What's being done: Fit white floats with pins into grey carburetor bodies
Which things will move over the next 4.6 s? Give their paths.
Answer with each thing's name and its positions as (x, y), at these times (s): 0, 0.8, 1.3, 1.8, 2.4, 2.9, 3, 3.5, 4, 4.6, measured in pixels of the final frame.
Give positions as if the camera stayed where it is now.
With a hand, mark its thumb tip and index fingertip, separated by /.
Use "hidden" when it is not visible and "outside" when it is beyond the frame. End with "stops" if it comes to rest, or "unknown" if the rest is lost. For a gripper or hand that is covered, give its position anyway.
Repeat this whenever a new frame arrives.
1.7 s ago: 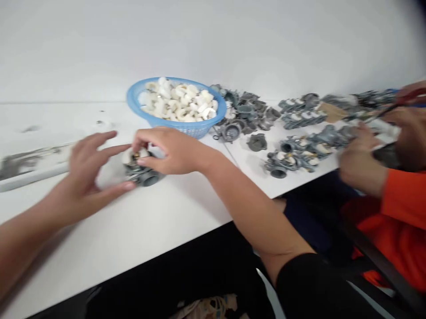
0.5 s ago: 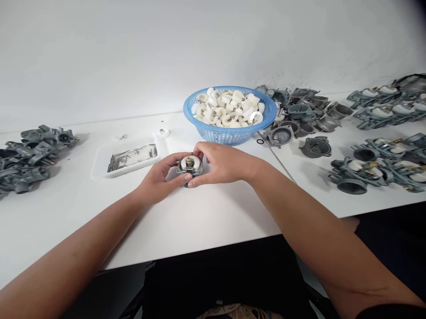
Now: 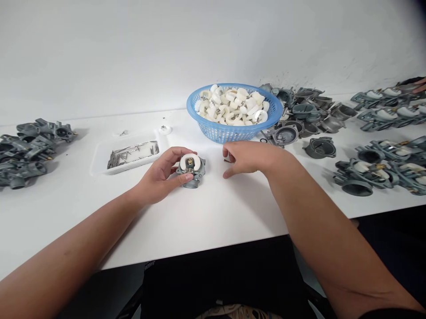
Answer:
right hand: (223, 175)/(226, 159) (224, 161)/(223, 163) (164, 136)/(173, 142) (161, 145)/(153, 148) (160, 152)/(154, 154) (158, 156)/(153, 155) (158, 157)/(154, 155) (167, 161)/(166, 158) (143, 125)/(153, 130) (218, 145)/(219, 148)

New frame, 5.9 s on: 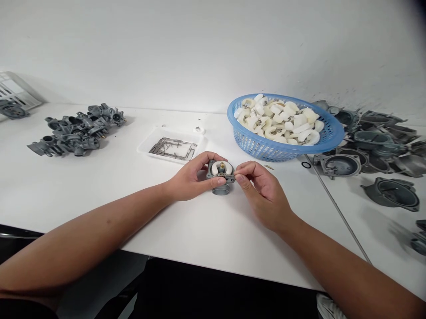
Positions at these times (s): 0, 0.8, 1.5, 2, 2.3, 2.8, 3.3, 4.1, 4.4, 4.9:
thin metal float pin: (234, 175) (230, 178) (230, 178) (230, 177) (229, 177) (229, 177) (227, 178) stops
right hand: (238, 174)/(237, 180) (234, 178)/(237, 185) (234, 176)/(238, 186) (232, 177)/(236, 185) (231, 176)/(235, 184) (231, 177)/(235, 185) (231, 178)/(235, 186) (227, 182)/(230, 186) stops

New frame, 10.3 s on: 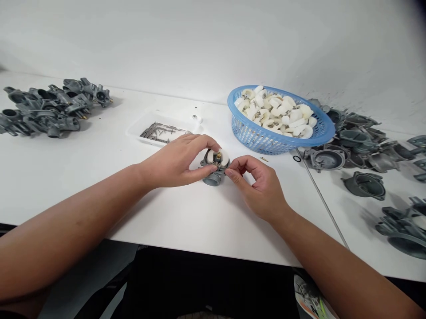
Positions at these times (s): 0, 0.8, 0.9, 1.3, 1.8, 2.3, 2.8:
right hand: (226, 169)/(229, 174) (224, 170)/(226, 173) (223, 169)/(224, 172) (220, 168)/(222, 171) (227, 167)/(223, 170) (225, 165)/(223, 170) (224, 167)/(225, 161)

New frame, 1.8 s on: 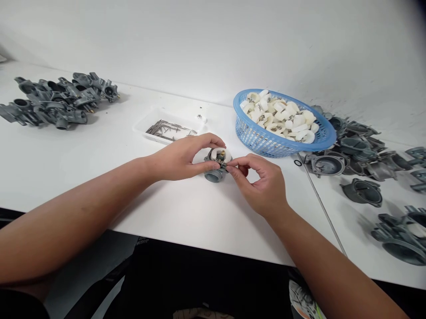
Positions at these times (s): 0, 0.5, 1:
right hand: (231, 167)/(227, 169) (230, 164)/(227, 169) (229, 166)/(229, 160)

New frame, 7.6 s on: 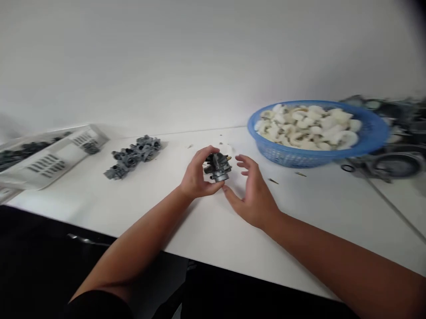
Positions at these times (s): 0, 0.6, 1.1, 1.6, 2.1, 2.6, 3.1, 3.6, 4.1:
grey carburetor body: (217, 167) (236, 184) (237, 186) (236, 185) (235, 188) stops
left hand: (226, 179)/(212, 148) (239, 198)/(230, 174) (237, 193)/(244, 173) (235, 195)/(245, 171) (230, 196)/(228, 155) (221, 175)/(212, 177) (219, 184)/(207, 178) (216, 172)/(200, 173) (203, 155)/(188, 163)
right hand: (227, 190)/(237, 159) (231, 199)/(237, 160) (231, 192)/(236, 171) (230, 190)/(236, 173) (227, 186)/(237, 168) (228, 185)/(237, 167) (230, 185)/(237, 168) (231, 185)/(236, 168) (234, 182)/(238, 164)

